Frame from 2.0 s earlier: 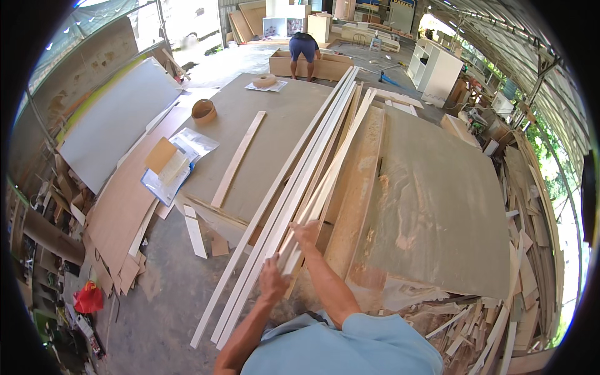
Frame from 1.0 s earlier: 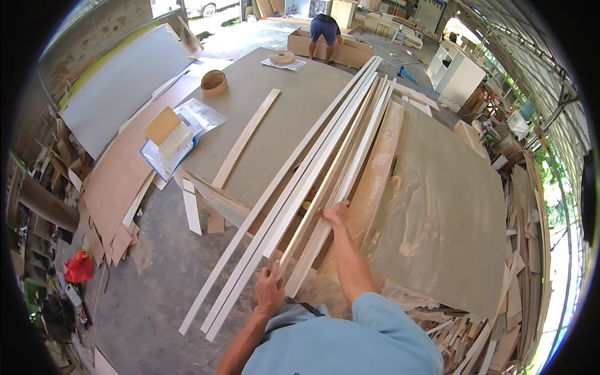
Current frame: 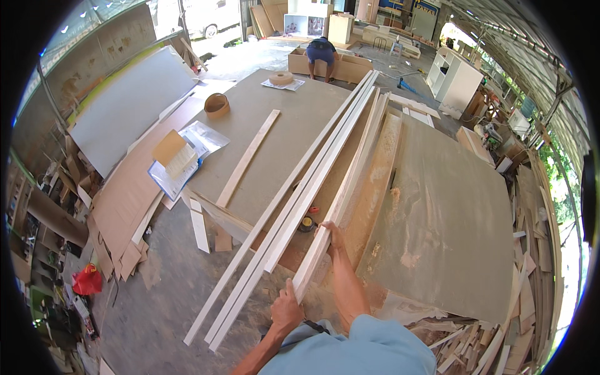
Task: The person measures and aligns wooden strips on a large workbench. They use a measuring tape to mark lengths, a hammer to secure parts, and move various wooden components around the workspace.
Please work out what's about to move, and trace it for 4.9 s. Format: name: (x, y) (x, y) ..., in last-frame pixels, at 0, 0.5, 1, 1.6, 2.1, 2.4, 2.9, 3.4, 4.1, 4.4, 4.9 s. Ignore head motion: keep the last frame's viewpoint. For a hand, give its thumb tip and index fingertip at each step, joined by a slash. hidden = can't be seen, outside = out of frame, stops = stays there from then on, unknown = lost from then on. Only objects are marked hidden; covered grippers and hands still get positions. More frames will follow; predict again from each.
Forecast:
bundle of pale wooden strips: (348, 189) (379, 210) (454, 264) (470, 258) (470, 258) (470, 258) (470, 258) (470, 258) (470, 258) (470, 258) (470, 279)
two white strips of unequal length: (302, 190) (302, 190) (302, 190) (302, 190) (296, 198) (306, 202) (314, 211) (388, 206) (452, 255) (460, 271) (456, 265)
left hand: (301, 306)/(286, 281) (323, 331)/(312, 307) (385, 363)/(382, 346) (239, 314)/(211, 298) (224, 321)/(209, 305) (234, 327)/(225, 319) (240, 337)/(227, 339) (315, 342)/(303, 337) outside outside (331, 331)/(331, 333)
right hand: (323, 224)/(320, 225) (353, 248)/(357, 243) (437, 298)/(446, 292) (435, 304)/(443, 303) (260, 248)/(270, 249) (273, 238)/(273, 239) (285, 238)/(285, 240) (366, 234)/(368, 238) (429, 299)/(437, 303) (425, 321)/(434, 321) (421, 359)/(429, 358)

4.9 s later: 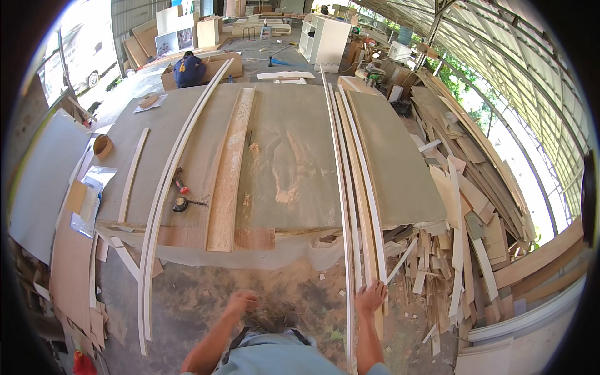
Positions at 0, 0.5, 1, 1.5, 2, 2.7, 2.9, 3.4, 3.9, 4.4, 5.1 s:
pair of long white wooden strips: (168, 175) (168, 175) (156, 230) (174, 209) (157, 202) (160, 294) (162, 318) outside outside hidden hidden
bundle of pale wooden strips: (364, 187) (355, 175) (325, 143) stops
left hand: (248, 294)/(252, 296) (165, 315)/(154, 314) (146, 350)/(145, 360) (155, 341)/(161, 340) (124, 357)/(135, 357) outside outside outside outside outside outside
right hand: (362, 285)/(370, 280) (369, 277)/(375, 271) (230, 255)/(232, 253) (171, 229)/(171, 235) (157, 186)/(150, 193) (143, 196)/(139, 202) (115, 224)/(115, 230) (101, 363)/(109, 368) outside outside outside

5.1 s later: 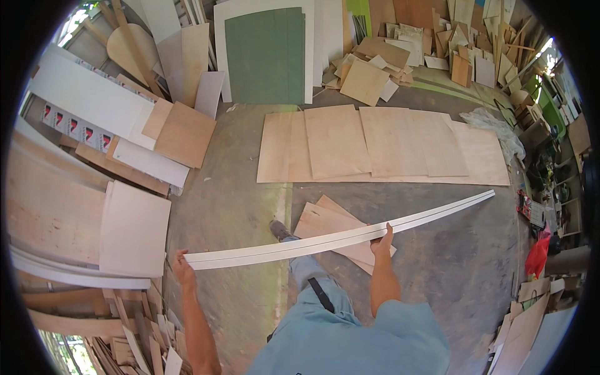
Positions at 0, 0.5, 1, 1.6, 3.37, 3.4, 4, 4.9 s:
pair of long white wooden strips: (342, 240) (329, 193) (347, 189) (366, 191) hidden hidden hidden hidden
left hand: (177, 252)/(186, 253) (222, 216)/(222, 214) (256, 198)/(256, 199) (254, 211)/(252, 214) (354, 367)/(353, 364) outside/(351, 374) outside outside
right hand: (388, 224)/(378, 225) (327, 252)/(322, 254) (260, 324)/(258, 328) (226, 317)/(225, 319) outside outside outside outside

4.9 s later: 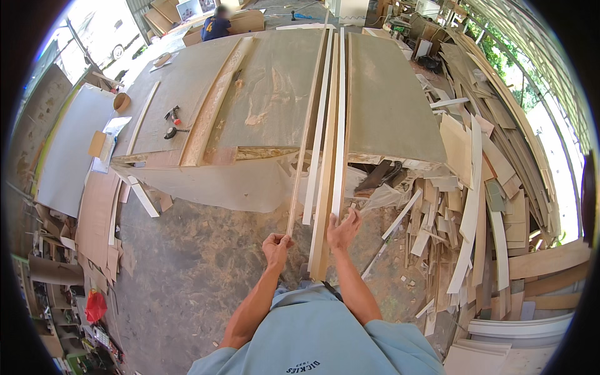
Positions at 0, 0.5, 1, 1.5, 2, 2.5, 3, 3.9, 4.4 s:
bundle of pale wooden strips: (334, 141) (334, 141) (334, 141) (334, 141) (334, 141) (335, 126) (338, 128) (333, 148) (347, 139)
two white strips of unequal length: (311, 131) (305, 134) (307, 132) (303, 132) (309, 126) (312, 118) (323, 124) (320, 145) (333, 136)
left hand: (287, 235)/(288, 237) (281, 237)/(287, 238) (296, 222)/(294, 232) (295, 223)/(292, 232) (296, 223)/(294, 232) (299, 209)/(294, 203) (311, 227)/(305, 211) (304, 266)/(303, 259) (337, 253)/(329, 242)
right hand: (333, 214)/(344, 210) (288, 232)/(298, 230) (295, 238)/(297, 239) (297, 239)/(299, 232) (292, 237)/(293, 230) (327, 212)/(347, 206) (325, 218)/(337, 214) (327, 258)/(323, 256) (345, 249)/(344, 245)

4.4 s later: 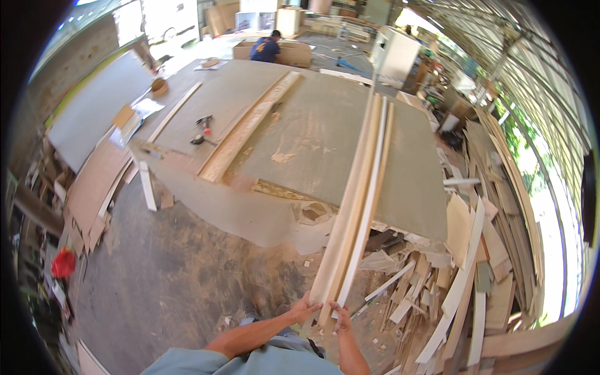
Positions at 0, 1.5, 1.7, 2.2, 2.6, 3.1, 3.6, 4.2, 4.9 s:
bundle of pale wooden strips: (361, 202) (369, 190) (367, 181) stops
two white strips of unequal length: (350, 197) (362, 180) stops
thin white-faced wooden strip: hidden (374, 186) (355, 176) (318, 149) (319, 149) (320, 163) (275, 87) stops
thin pale wooden strip: hidden hidden (337, 172) (301, 143) (298, 136) (302, 139) stops
black and yellow tape measure: (198, 140) (198, 140) (198, 140) (198, 140) (198, 140) (198, 137) (257, 164) (304, 245) (289, 297)
left hand: (322, 304)/(317, 292) (217, 259)/(219, 260) (218, 242)/(221, 243) (214, 193)/(217, 193) (194, 154)/(187, 151) (200, 149)/(192, 144) (258, 189)/(264, 183) (305, 241)/(307, 239) (325, 116)/(323, 120)
right hand: (331, 302)/(331, 299) (340, 293)/(348, 292) (304, 282)/(311, 282) (283, 256)/(297, 255) (288, 250)/(305, 253) (303, 285)/(307, 290) (260, 198)/(282, 182) (294, 251)/(309, 254) (274, 352)/(278, 349)

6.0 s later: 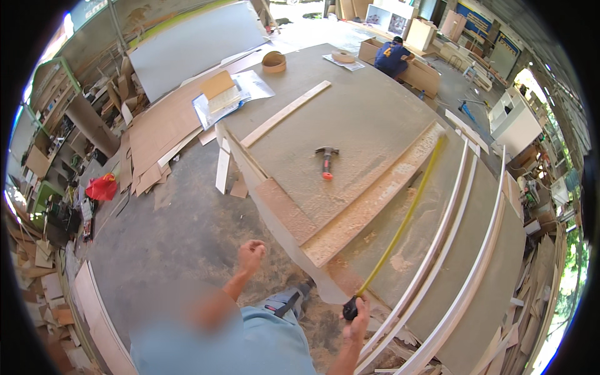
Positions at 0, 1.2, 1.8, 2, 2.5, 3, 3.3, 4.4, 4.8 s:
black and yellow tape measure: (352, 308) (270, 177) (254, 141) (246, 143) (249, 157) (243, 166) (231, 159) (233, 332) hidden
left hand: (263, 246)/(265, 244) (210, 101)/(214, 110) (210, 110)/(214, 111) (214, 102)/(217, 99) (218, 100)/(216, 98) (210, 104)/(210, 107) (216, 134)/(219, 137) (369, 208)/(365, 212) (446, 227)/(442, 228)
right hand: (360, 299)/(359, 295) (279, 177)/(281, 179) (263, 141)/(266, 143) (255, 144)/(258, 146) (256, 158)/(261, 160) (247, 169)/(254, 173) (234, 169)/(244, 174) (237, 328)/(245, 334) outside

